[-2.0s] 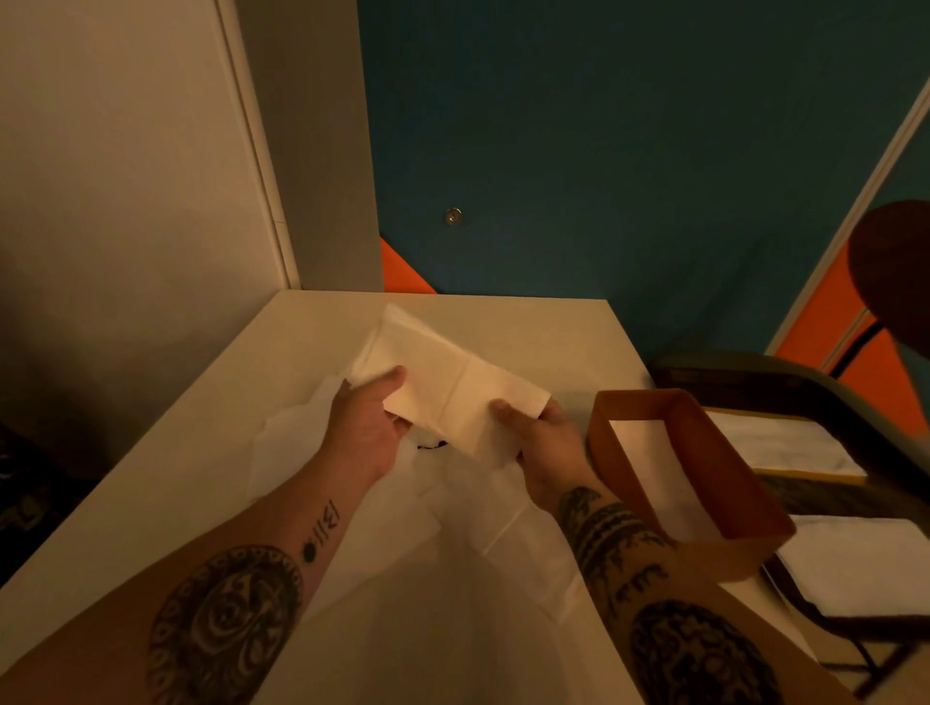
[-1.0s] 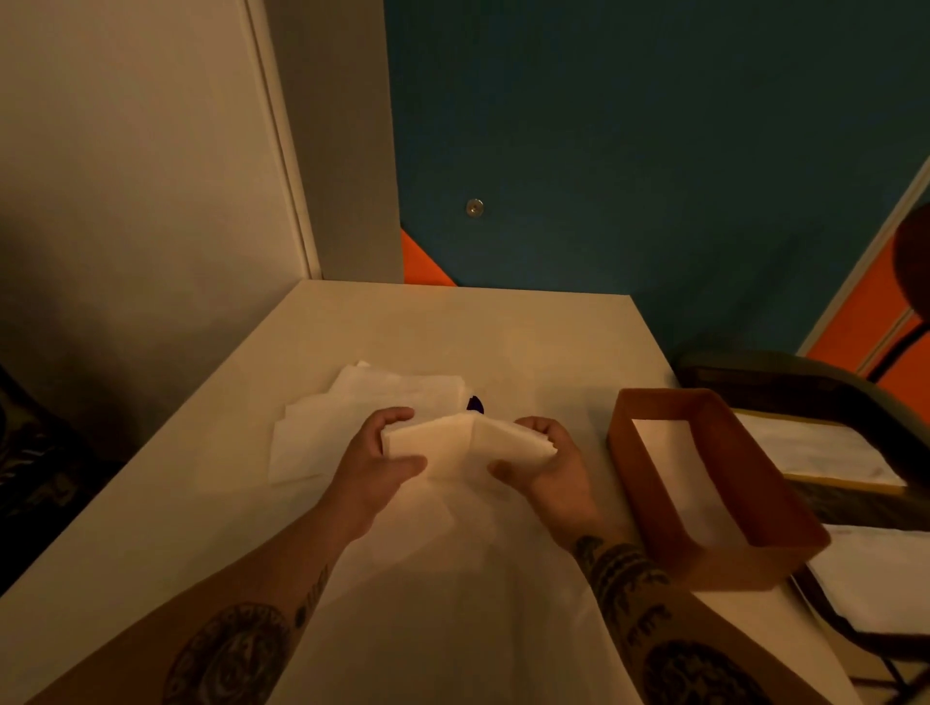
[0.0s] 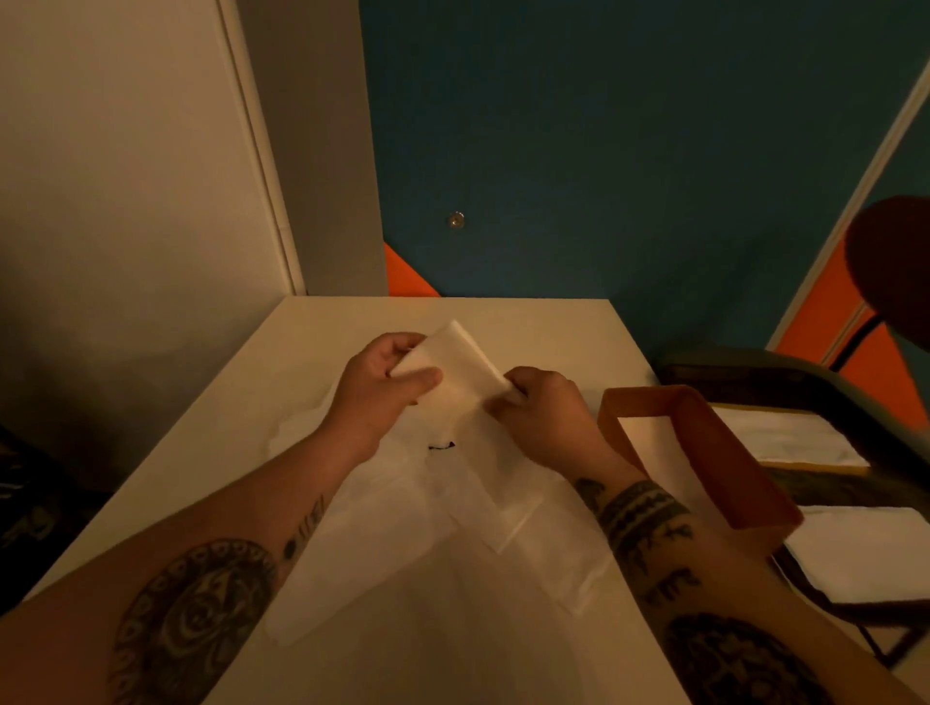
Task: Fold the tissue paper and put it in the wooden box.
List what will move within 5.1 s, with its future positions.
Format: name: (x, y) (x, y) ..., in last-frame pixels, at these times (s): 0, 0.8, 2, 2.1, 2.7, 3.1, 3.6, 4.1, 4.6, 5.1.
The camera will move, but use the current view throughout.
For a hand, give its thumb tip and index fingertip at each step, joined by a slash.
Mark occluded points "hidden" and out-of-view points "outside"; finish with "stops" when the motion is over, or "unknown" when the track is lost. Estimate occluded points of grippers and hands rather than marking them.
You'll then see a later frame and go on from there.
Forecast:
white tissue paper: (462, 385) (674, 424) (666, 463) stops
white tissue paper: (494, 494) (494, 494) (494, 494) (494, 494) (493, 499) (493, 503) (493, 507) (480, 484) (306, 454) (240, 446)
left hand: (438, 374)/(428, 345) (629, 375)/(620, 370) (450, 390)/(452, 386) (404, 400)/(406, 395) (365, 455)/(359, 413) (375, 450)/(381, 408) (450, 454)/(452, 431) (454, 409)/(450, 398) (286, 403)/(289, 398) (228, 395)/(231, 396)
right hand: (489, 394)/(491, 395) (695, 406)/(696, 409) (523, 373)/(528, 362) (477, 382)/(482, 375) (425, 406)/(429, 394) (453, 410)/(463, 396) (484, 484)/(507, 469) (468, 407)/(482, 392) (368, 497)/(371, 480) (360, 499)/(365, 499)

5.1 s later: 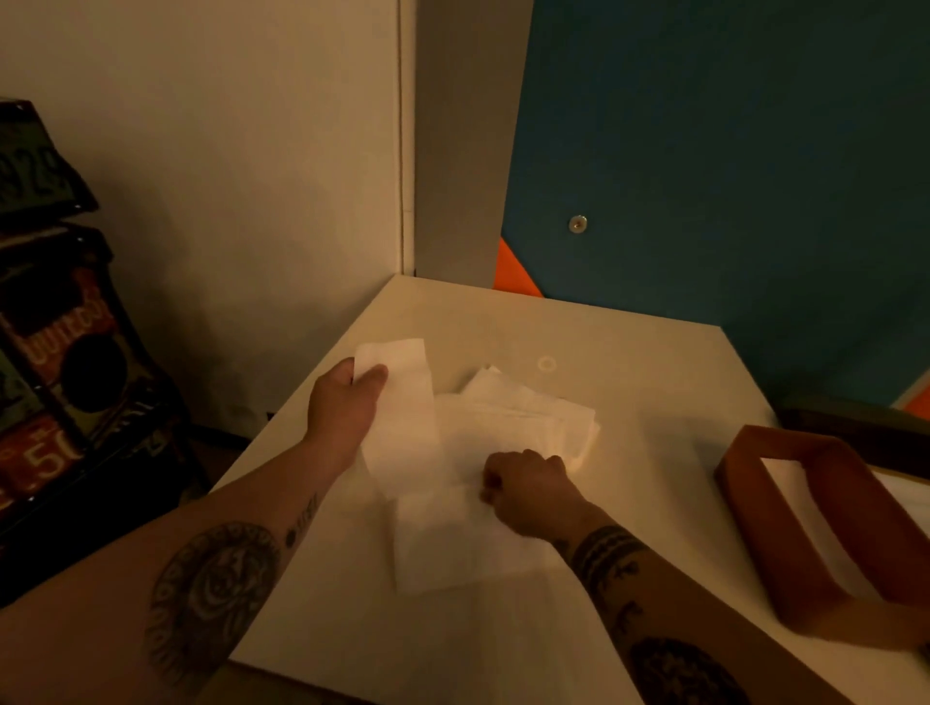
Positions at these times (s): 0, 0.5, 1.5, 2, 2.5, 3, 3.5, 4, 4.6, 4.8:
white tissue paper: (400, 416) (429, 386) (484, 386) (499, 394) (443, 425) (448, 444) (444, 455) (458, 448) (464, 421) (464, 420)
left hand: (381, 365)/(382, 366) (436, 354)/(438, 346) (476, 349)/(486, 351) (445, 348)/(476, 360) (428, 376)/(465, 385) (406, 368)/(449, 386) (443, 368)/(455, 383) (418, 359)/(458, 383) (417, 338)/(469, 360) (435, 332)/(479, 359)
right hand: (486, 485)/(488, 486) (584, 398)/(570, 399) (530, 378)/(534, 363) (544, 391)/(534, 399) (477, 408)/(470, 417) (492, 420)/(484, 432) (441, 424)/(459, 407) (467, 430)/(465, 422) (460, 382)/(468, 390) (453, 373)/(475, 367)

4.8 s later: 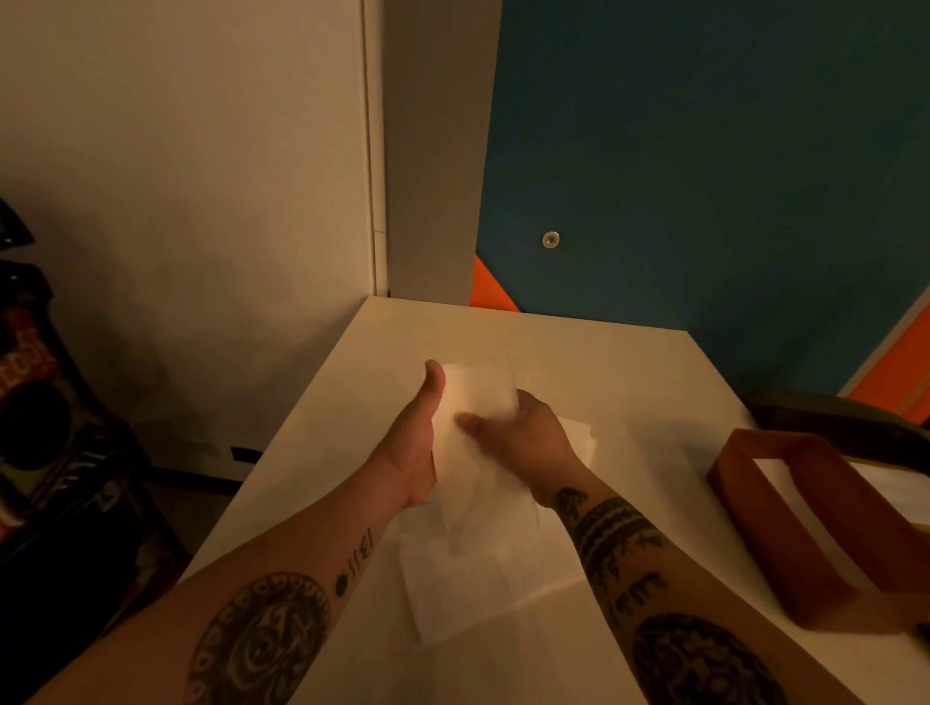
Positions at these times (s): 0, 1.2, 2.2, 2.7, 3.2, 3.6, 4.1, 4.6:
white tissue paper: (480, 454) (409, 435) (487, 452) (482, 415) (489, 422) (480, 433) (510, 502) (512, 500)
left hand: (438, 363)/(481, 386) (387, 385)/(385, 381) (458, 364)/(459, 377) (453, 380)/(446, 359) (460, 377)/(458, 359) (442, 407)/(427, 383) (462, 506)/(456, 452) (467, 487)/(459, 447)
right hand: (462, 405)/(480, 396) (465, 543)/(471, 520) (501, 415)/(520, 398) (516, 460)/(534, 434) (509, 463)/(515, 433) (528, 451)/(540, 440) (539, 514)/(570, 474) (555, 509)/(565, 486)

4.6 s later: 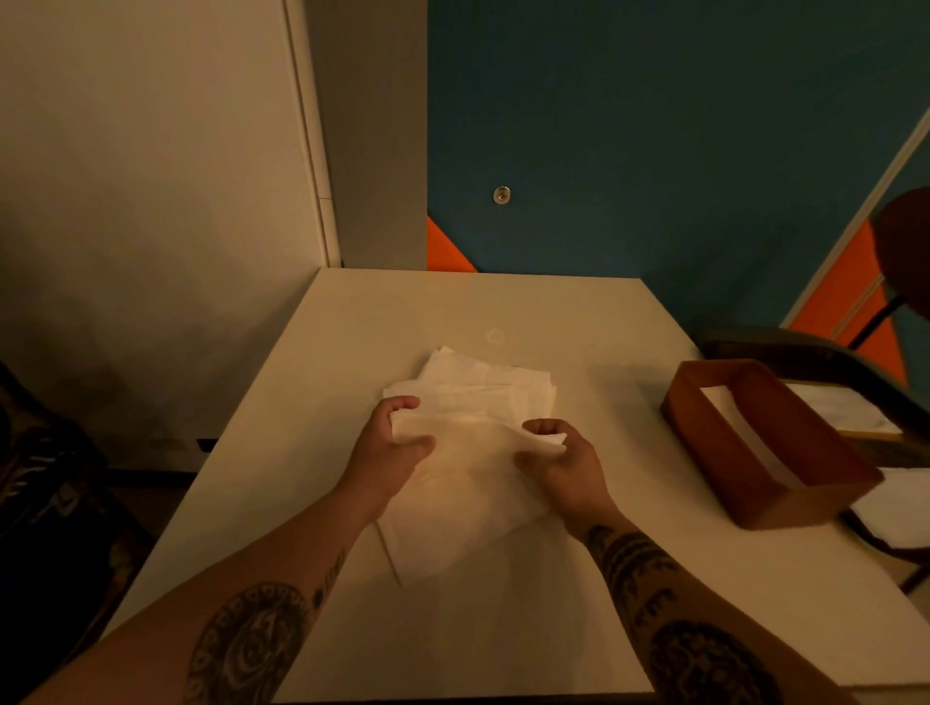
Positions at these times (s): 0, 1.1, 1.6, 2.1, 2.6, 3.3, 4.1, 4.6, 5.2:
white tissue paper: (474, 443) (706, 370) (784, 397) (757, 419) (754, 435) stops
white tissue paper: (458, 523) (458, 523) (458, 523) (458, 523) (458, 523) (458, 523) (496, 478) (523, 390) (522, 390)
left hand: (433, 440)/(421, 403) (645, 338)/(640, 321) (726, 370)/(700, 331) (725, 399)/(701, 364) (650, 369)/(640, 357) (476, 504)/(450, 455) (499, 469)/(484, 418) (503, 364)/(505, 355) (495, 361)/(492, 349)
right hand: (519, 450)/(526, 428) (698, 352)/(699, 347) (786, 390)/(781, 380) (758, 426)/(755, 408) (697, 367)/(688, 356) (502, 470)/(509, 446) (532, 458)/(539, 456) (530, 360)/(550, 351) (529, 341)/(528, 348)

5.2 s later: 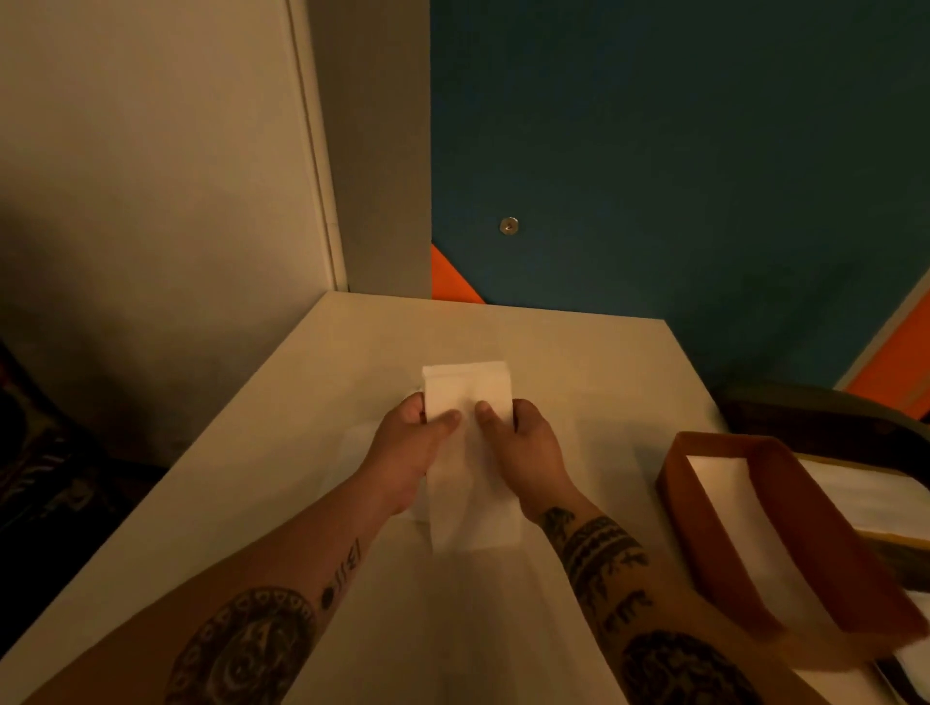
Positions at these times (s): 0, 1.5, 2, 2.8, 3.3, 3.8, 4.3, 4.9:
white tissue paper: (471, 454) (366, 470) (379, 471) (447, 464) (467, 456) (477, 402) (489, 421) (484, 447)
left hand: (454, 413)/(455, 400) (363, 432)/(360, 424) (368, 432)/(364, 421) (431, 413)/(431, 406) (441, 393)/(449, 406) (451, 376)/(449, 362) (434, 427)/(425, 389) (433, 454)/(414, 409)
right hand: (486, 398)/(490, 403) (442, 445)/(450, 445) (485, 439)/(483, 445) (598, 416)/(601, 409) (494, 450)/(496, 442) (494, 445)/(506, 425) (541, 423)/(544, 411) (527, 451)/(535, 438)

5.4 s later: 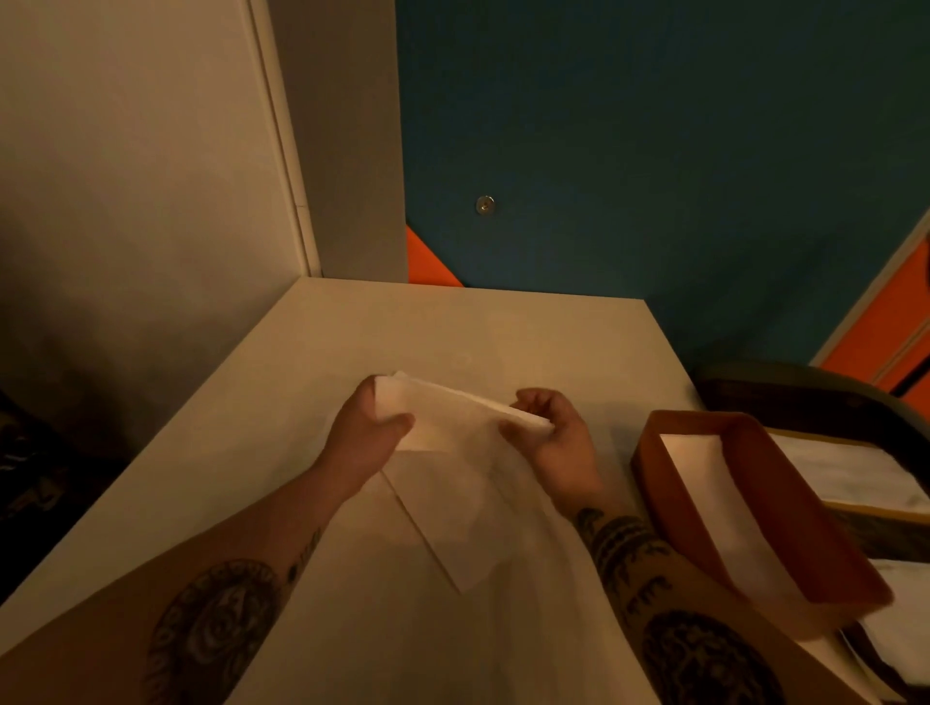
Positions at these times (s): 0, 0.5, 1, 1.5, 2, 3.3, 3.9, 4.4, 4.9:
white tissue paper: (458, 417) (518, 379) (721, 406) (736, 496) (723, 511) stops
white tissue paper: (453, 516) (453, 516) (453, 516) hidden hidden (419, 428) (331, 447) (332, 445) (356, 432)
white tissue paper: hidden hidden hidden hidden (404, 424) (404, 424) (404, 424) (409, 437) (422, 439)
left hand: (410, 419)/(401, 387) (476, 346)/(456, 309) (671, 365)/(663, 350) (673, 441)/(672, 371) (622, 400)/(625, 372) (392, 386)/(402, 390) (321, 410)/(316, 401) (324, 410)/(318, 401) (341, 396)/(355, 399)
right hand: (503, 424)/(516, 402) (538, 367)/(536, 370) (731, 385)/(741, 385) (746, 490)/(758, 479) (711, 439)/(714, 410) (431, 404)/(437, 418) (401, 428)/(411, 423) (419, 411)/(424, 416) (443, 392)/(443, 388)

